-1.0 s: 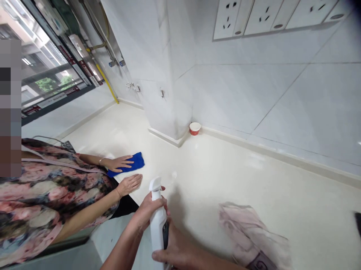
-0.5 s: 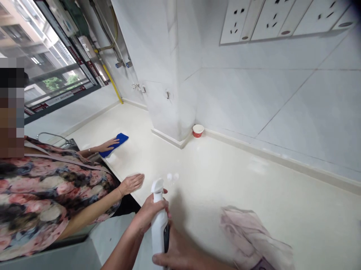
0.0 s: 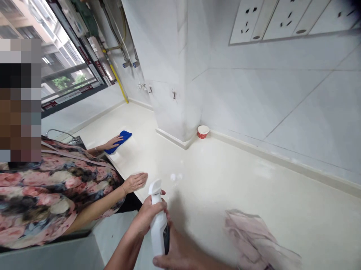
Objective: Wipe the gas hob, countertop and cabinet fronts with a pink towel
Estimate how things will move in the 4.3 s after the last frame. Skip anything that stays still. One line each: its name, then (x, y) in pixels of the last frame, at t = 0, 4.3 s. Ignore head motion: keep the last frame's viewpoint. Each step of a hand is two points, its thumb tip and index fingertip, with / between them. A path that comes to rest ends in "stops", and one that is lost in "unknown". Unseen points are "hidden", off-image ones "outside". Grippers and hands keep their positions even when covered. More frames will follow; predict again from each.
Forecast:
white spray bottle: (160, 228) (219, 129)
pink towel: (258, 243) (243, 250)
left hand: (167, 205)/(164, 194) (236, 251)/(230, 246)
right hand: (155, 267)/(157, 219) (246, 266)/(241, 248)

